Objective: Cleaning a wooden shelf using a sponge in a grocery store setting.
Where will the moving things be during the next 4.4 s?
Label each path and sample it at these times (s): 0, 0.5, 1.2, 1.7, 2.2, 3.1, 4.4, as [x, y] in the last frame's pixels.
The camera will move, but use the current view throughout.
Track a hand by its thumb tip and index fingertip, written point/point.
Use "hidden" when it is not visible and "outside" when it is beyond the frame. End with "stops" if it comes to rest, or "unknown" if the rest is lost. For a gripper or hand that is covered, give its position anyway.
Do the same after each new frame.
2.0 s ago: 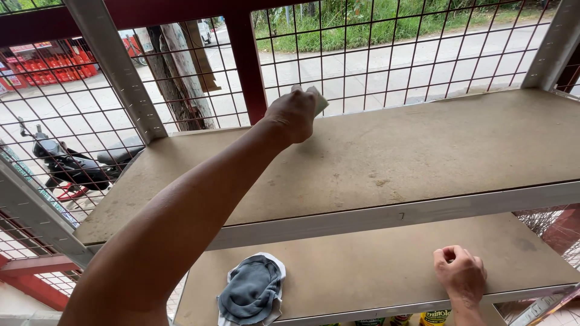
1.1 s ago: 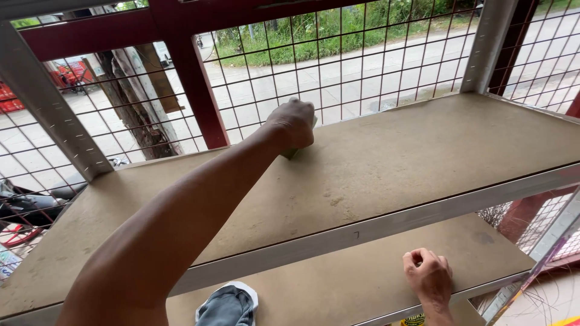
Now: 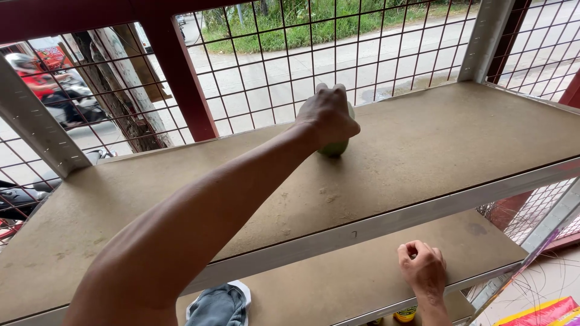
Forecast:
green sponge: [335, 132] [309, 109] [287, 106] [353, 126] [331, 104] [333, 136] [358, 96]
left hand: [348, 128]/[334, 99] [309, 116]/[309, 92] [297, 124]/[287, 106] [362, 114]/[359, 111] [331, 110]/[335, 99] [349, 123]/[341, 116] [348, 109]/[366, 76]

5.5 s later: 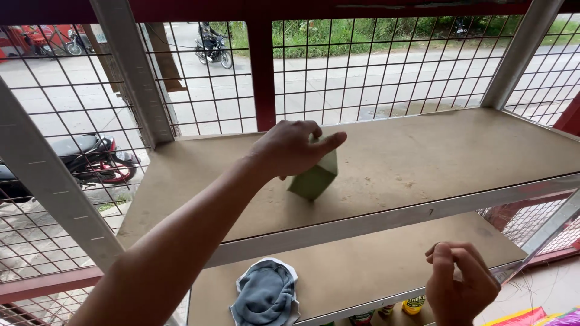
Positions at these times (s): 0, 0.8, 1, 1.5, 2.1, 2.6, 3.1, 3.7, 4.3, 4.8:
green sponge: [314, 172] [310, 153] [302, 152] [357, 169] [384, 170] [389, 171] [455, 139] [441, 139] [418, 139] [383, 129]
left hand: [345, 141]/[316, 141] [291, 119]/[294, 121] [276, 115]/[279, 119] [274, 143]/[277, 148] [291, 161]/[280, 169] [304, 179]/[289, 178] [312, 187]/[292, 182] [323, 182]/[292, 182] [343, 162]/[301, 158] [308, 152]/[281, 136]
right hand: [436, 242]/[429, 252] [301, 163]/[329, 129] [285, 163]/[307, 135] [371, 187]/[368, 160] [401, 189]/[395, 163] [412, 185]/[407, 158] [466, 163]/[464, 139] [448, 152]/[448, 131] [424, 153]/[422, 133] [391, 139]/[390, 117]

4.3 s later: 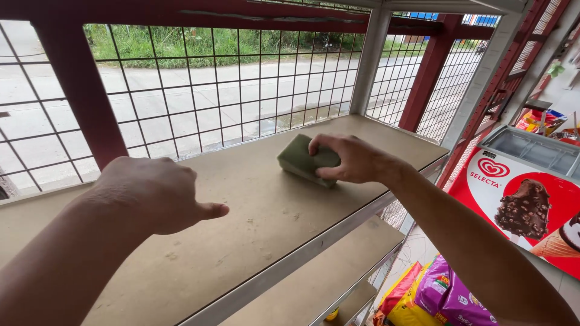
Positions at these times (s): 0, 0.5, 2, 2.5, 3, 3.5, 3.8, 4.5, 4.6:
green sponge: [309, 161] [271, 155] [295, 132] [280, 154] [320, 131] [321, 126] [301, 125] [301, 127] [288, 139]
left hand: [226, 211]/[168, 213] [183, 197]/[142, 179] [192, 205]/[156, 192] [190, 208]/[155, 197] [199, 206]/[161, 195] [197, 209]/[161, 196] [191, 213]/[160, 199] [171, 202]/[136, 187] [168, 202]/[134, 187]
right hand: [317, 176]/[311, 153] [281, 166]/[276, 141] [290, 140]/[300, 126] [285, 160]/[291, 142] [325, 144]/[326, 124] [322, 135]/[327, 119] [303, 132]/[310, 118] [302, 136]/[310, 118] [293, 143]/[297, 128]

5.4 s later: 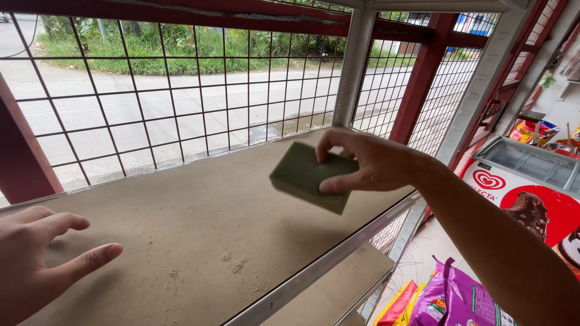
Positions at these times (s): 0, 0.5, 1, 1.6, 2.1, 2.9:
green sponge: [314, 177] [378, 150] [350, 152] [339, 135] [328, 142] [346, 135]
left hand: [120, 251]/[81, 231] [123, 261]/[84, 237] [124, 262]/[87, 231] [130, 266]/[93, 235] [123, 273]/[92, 240] [120, 272]/[87, 241]
right hand: [325, 182]/[329, 157] [385, 162]/[386, 143] [358, 164]/[359, 145] [342, 143]/[345, 128] [328, 149]/[330, 136] [341, 141]/[348, 130]

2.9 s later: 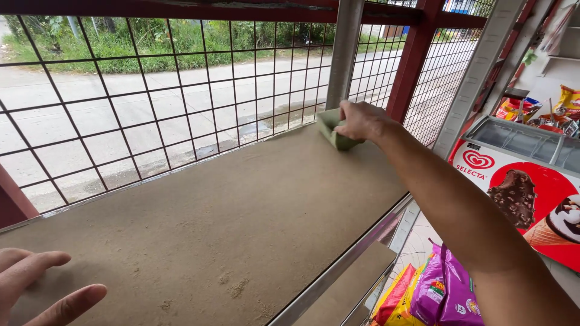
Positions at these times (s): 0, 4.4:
green sponge: [338, 129] [363, 141]
right hand: [333, 135]/[340, 123] [381, 144]/[356, 133]

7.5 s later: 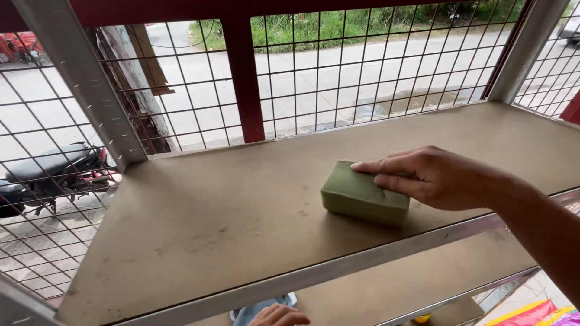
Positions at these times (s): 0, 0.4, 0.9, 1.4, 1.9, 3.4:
green sponge: [365, 193] [402, 200] [174, 265] [104, 263] [197, 149] [229, 173]
right hand: [376, 189]/[350, 167] [402, 210]/[397, 176] [181, 286]/[162, 223] [111, 269]/[82, 222] [196, 162]/[195, 124] [228, 182]/[235, 145]

